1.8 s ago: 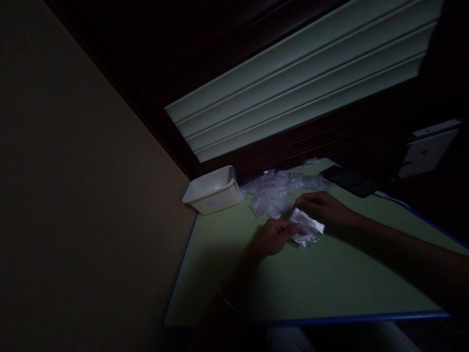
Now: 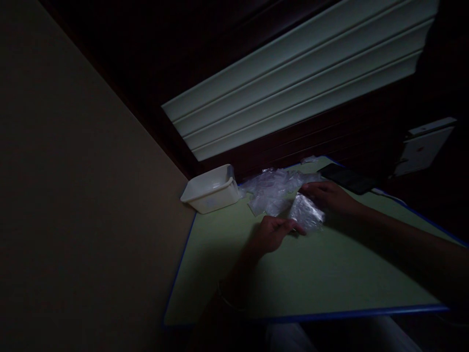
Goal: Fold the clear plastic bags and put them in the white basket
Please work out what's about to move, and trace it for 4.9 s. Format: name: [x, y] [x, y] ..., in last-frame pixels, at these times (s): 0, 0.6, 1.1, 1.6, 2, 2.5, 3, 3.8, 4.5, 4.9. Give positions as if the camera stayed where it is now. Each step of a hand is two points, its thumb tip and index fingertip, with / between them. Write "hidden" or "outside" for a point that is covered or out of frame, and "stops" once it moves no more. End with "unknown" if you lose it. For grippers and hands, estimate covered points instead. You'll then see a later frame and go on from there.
clear plastic bag: [306, 214] [296, 205] [291, 200] [291, 201] [291, 200] [293, 201] [293, 211] [284, 212] [290, 217] [295, 221]
left hand: [294, 221]/[303, 230] [287, 213]/[296, 222] [284, 210]/[292, 216] [286, 212]/[294, 215] [286, 212]/[294, 215] [291, 217]/[300, 225] [283, 207]/[285, 211] [278, 205]/[283, 213] [282, 207]/[290, 212] [286, 211]/[293, 218]
right hand: [301, 186]/[304, 199] [297, 196]/[303, 202] [304, 189]/[290, 180] [302, 196]/[285, 188] [303, 194]/[287, 185] [305, 190]/[289, 184] [302, 196]/[286, 195] [296, 202]/[289, 198] [291, 202]/[288, 206] [291, 203]/[291, 209]

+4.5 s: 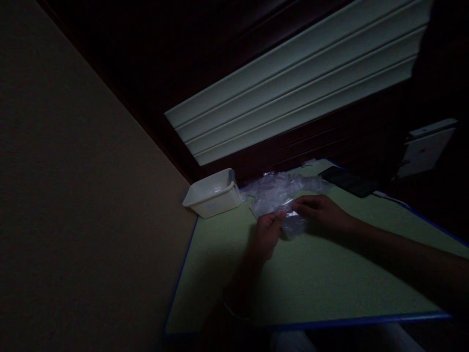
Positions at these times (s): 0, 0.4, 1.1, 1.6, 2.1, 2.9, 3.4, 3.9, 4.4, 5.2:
left hand: [285, 211]/[292, 216] [288, 215]/[295, 222] [289, 215]/[296, 222] [293, 218]/[297, 224] [299, 224]/[303, 228] [285, 213]/[288, 217] [285, 213]/[286, 218] [284, 214]/[285, 215] [278, 212]/[283, 213] [287, 214]/[286, 215]

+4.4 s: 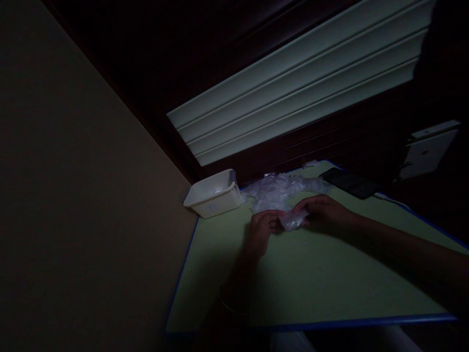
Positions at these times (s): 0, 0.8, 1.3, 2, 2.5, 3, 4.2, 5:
clear plastic bag: [293, 219] [295, 216] [296, 221] [296, 220] [299, 222] [297, 224] [293, 238] [286, 234]
left hand: [278, 213]/[283, 214] [287, 214]/[286, 216] [290, 216]/[287, 217] [291, 216]/[289, 219] [293, 219]/[290, 222] [285, 214]/[286, 217] [282, 212]/[281, 228] [276, 209]/[273, 225]
right hand: [302, 210]/[295, 213] [294, 206]/[297, 212] [293, 213]/[295, 218] [298, 217]/[288, 211] [296, 208]/[289, 205] [294, 215]/[297, 222] [293, 230]/[286, 232] [298, 229]/[302, 243]

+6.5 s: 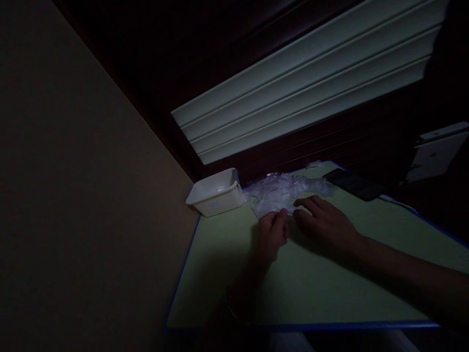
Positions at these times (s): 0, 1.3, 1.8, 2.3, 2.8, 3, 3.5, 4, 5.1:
left hand: [286, 209]/[286, 223] [286, 212]/[283, 215] [291, 213]/[291, 214] [282, 209]/[284, 211] [289, 212]/[288, 217] [288, 212]/[287, 216] [287, 211]/[287, 215] [289, 212]/[288, 216] [289, 214]/[289, 217]
right hand: [302, 219]/[298, 218] [299, 208]/[298, 208] [292, 218]/[289, 215] [295, 207]/[297, 212] [299, 203]/[299, 211] [301, 201]/[298, 202] [298, 207]/[299, 208] [300, 205]/[301, 206] [303, 205]/[301, 207]

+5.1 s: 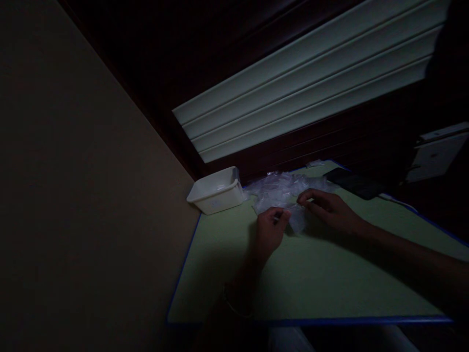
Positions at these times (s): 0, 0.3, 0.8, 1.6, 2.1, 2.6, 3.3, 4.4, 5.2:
clear plastic bag: [296, 218] [296, 218] [296, 219] [297, 220] [297, 218] [298, 220] [297, 221] [302, 229] [304, 229]
left hand: [289, 211]/[289, 215] [289, 210]/[288, 215] [290, 211]/[290, 216] [291, 212]/[289, 217] [291, 212]/[289, 216] [291, 212]/[290, 216] [287, 210]/[289, 212] [296, 216]/[296, 222] [299, 219]/[300, 219]
right hand: [302, 202]/[300, 205] [302, 208]/[298, 207] [303, 210]/[298, 209] [300, 207]/[298, 205] [296, 210]/[290, 203] [297, 207]/[298, 212] [295, 210]/[296, 217] [294, 211]/[294, 218] [294, 209]/[292, 211]

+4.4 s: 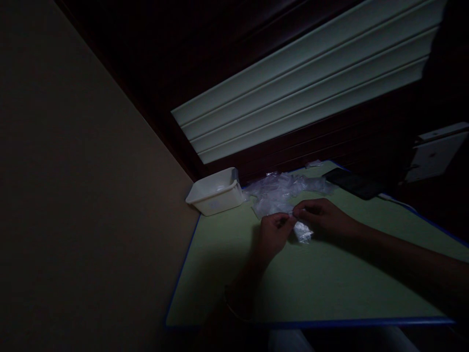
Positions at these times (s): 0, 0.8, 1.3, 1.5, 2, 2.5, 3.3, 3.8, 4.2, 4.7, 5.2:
clear plastic bag: [302, 230] [304, 230] [307, 230] [306, 220] [305, 213] [305, 217] [297, 209] [297, 212] [297, 214] [294, 220] [298, 232]
left hand: [296, 217]/[296, 223] [299, 220]/[300, 219] [302, 222]/[304, 223] [302, 223]/[305, 225] [301, 224]/[302, 227] [308, 228]/[313, 220] [294, 216]/[298, 212] [295, 219]/[300, 213] [295, 218]/[299, 213] [282, 209]/[282, 210] [294, 217]/[294, 219]
right hand: [293, 212]/[293, 218] [294, 210]/[292, 212] [295, 208]/[297, 215] [298, 200]/[300, 208] [302, 194]/[302, 200] [299, 200]/[300, 207] [302, 210]/[286, 198] [300, 214]/[285, 203] [301, 211]/[286, 204] [299, 227]/[283, 216] [300, 245]/[280, 233]

